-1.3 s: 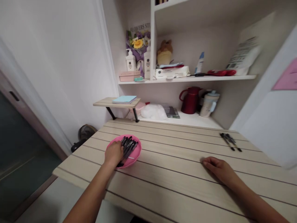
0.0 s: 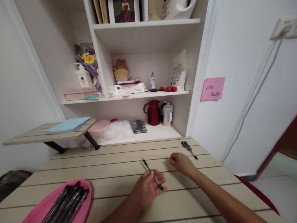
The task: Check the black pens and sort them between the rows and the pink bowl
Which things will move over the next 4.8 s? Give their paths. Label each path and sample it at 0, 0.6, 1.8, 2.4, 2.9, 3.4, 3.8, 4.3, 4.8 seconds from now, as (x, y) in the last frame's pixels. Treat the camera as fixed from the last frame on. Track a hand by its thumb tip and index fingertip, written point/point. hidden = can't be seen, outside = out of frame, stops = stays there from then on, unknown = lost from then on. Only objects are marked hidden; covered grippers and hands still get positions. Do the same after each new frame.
black gel pen: (153, 175) (153, 174) (157, 176) (160, 172) (162, 173) stops
left hand: (154, 171)/(156, 172) (154, 170)/(157, 171) (157, 174)/(162, 173) (162, 178)/(167, 180) (163, 180)/(167, 182) stops
right hand: (171, 163)/(172, 166) (182, 146)/(180, 144) (186, 151)/(183, 151) (168, 154)/(167, 152) (164, 160)/(163, 156) (164, 164)/(164, 165) stops

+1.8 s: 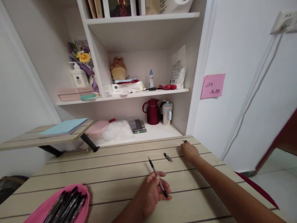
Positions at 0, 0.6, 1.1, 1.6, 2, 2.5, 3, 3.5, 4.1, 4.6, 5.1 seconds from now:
clear and black pen cap: (168, 157) (168, 157) (168, 157) (168, 157) (168, 157) (168, 157) (168, 157) (168, 157) (165, 155) (163, 149) (161, 161)
left hand: (158, 176)/(163, 175) (163, 181)/(168, 182) (164, 182)/(169, 184) (165, 183)/(170, 185) (165, 183)/(169, 186) (166, 184)/(170, 186) (166, 184)/(170, 185) (165, 183)/(170, 185) (159, 176)/(163, 178) (160, 178)/(162, 183) (162, 180)/(163, 184)
right hand: (187, 150)/(184, 150) (169, 154)/(168, 153) (165, 161)/(164, 158) (165, 166)/(165, 167) (165, 165)/(166, 166) (166, 164)/(167, 166) (166, 165)/(166, 164) (164, 165)/(167, 167) (166, 158)/(167, 158) (161, 152)/(161, 149) (157, 165)/(160, 164)

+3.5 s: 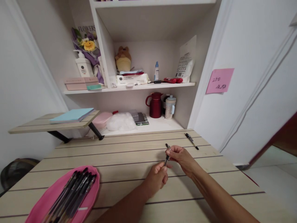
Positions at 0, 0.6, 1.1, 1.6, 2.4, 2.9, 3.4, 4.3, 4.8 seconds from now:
black gel pen: (166, 162) (161, 157) (162, 157) (163, 160) (140, 171) hidden hidden hidden hidden
black gel pen: (194, 144) (194, 144) (194, 144) (194, 144) (194, 144) (194, 144) (194, 144) (159, 155) (156, 162)
clear and black pen cap: (167, 146) (167, 145) (167, 139) (165, 149) (151, 164) hidden hidden hidden hidden
left hand: (168, 167)/(171, 169) (162, 161)/(165, 164) (163, 163)/(165, 168) (164, 165)/(165, 168) (134, 178)/(136, 178) (59, 203)/(62, 200) (66, 196)/(66, 196) (163, 156)/(162, 157) (158, 156)/(160, 159)
right hand: (167, 152)/(170, 154) (168, 147)/(169, 147) (165, 141)/(165, 138) (161, 152)/(164, 152) (174, 180)/(176, 182) (172, 179)/(173, 179) (172, 178)/(174, 181) (168, 161)/(171, 164) (191, 139)/(195, 134)

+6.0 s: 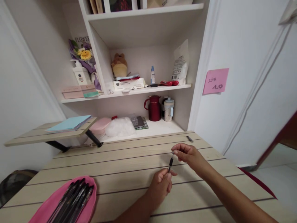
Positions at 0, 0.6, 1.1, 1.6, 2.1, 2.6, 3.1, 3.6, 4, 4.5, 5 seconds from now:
black gel pen: (170, 167) (170, 167) (170, 168) (170, 168) (170, 169) (170, 169) (170, 168) (168, 165) (168, 163) (168, 175) (162, 211)
clear and black pen cap: (189, 139) (189, 139) (189, 139) (189, 139) (189, 139) (189, 139) (189, 139) (188, 142) (187, 145) (185, 150) (174, 163)
left hand: (171, 174)/(175, 177) (172, 175)/(176, 178) (172, 175)/(176, 179) (172, 175)/(176, 178) (173, 175)/(176, 178) (173, 175)/(176, 178) (172, 174)/(175, 178) (170, 172)/(174, 177) (168, 171)/(173, 176) (169, 189)/(174, 191) outside
right hand: (173, 152)/(172, 151) (174, 156)/(173, 156) (174, 158)/(173, 159) (174, 156)/(173, 158) (173, 160)/(173, 158) (173, 159)/(174, 158) (173, 160)/(171, 156) (182, 142)/(182, 142) (190, 142)/(187, 142) (184, 156)/(182, 154) (168, 191)/(165, 176)

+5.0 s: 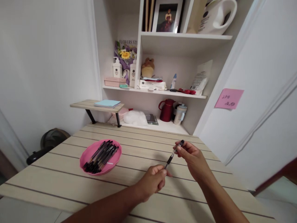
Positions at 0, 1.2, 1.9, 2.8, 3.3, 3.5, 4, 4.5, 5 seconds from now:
black gel pen: (168, 163) (159, 161) (151, 162) (145, 167) (125, 154) (109, 148) hidden hidden hidden
clear and black pen cap: (179, 146) (166, 152) (158, 154) (150, 159) (130, 149) (112, 143) hidden hidden hidden
left hand: (167, 171)/(171, 176) (160, 167)/(163, 174) (151, 168)/(154, 171) (144, 172)/(147, 180) (123, 160)/(124, 162) (106, 154)/(108, 150) (103, 160)/(105, 156) (101, 156)/(102, 151) (125, 151)/(126, 142)
right hand: (178, 147)/(175, 144) (164, 152)/(164, 151) (157, 154)/(156, 152) (150, 159)/(147, 158) (144, 169)/(143, 168) (147, 175)/(146, 177) (151, 181)/(150, 184) (149, 184)/(150, 189) (161, 160)/(164, 156)

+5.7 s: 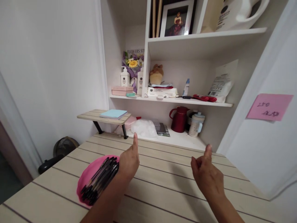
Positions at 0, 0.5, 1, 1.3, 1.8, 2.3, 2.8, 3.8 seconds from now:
pink bowl: (100, 180) (100, 180) (100, 180) (100, 180) (100, 180) (113, 176) (123, 172) (123, 173)
left hand: (134, 153)/(134, 136) (134, 153)/(135, 137) (138, 155)/(138, 140) (136, 159)/(134, 160) (82, 170)/(81, 168) (99, 179)/(100, 178) (109, 175)/(109, 172) (172, 212)/(170, 215)
right hand: (193, 160)/(208, 146) (195, 162)/(213, 151) (190, 163)/(200, 151) (179, 183)/(180, 185) (174, 207)/(181, 215) (174, 208)/(181, 217) (174, 208)/(180, 216) (176, 208)/(182, 215)

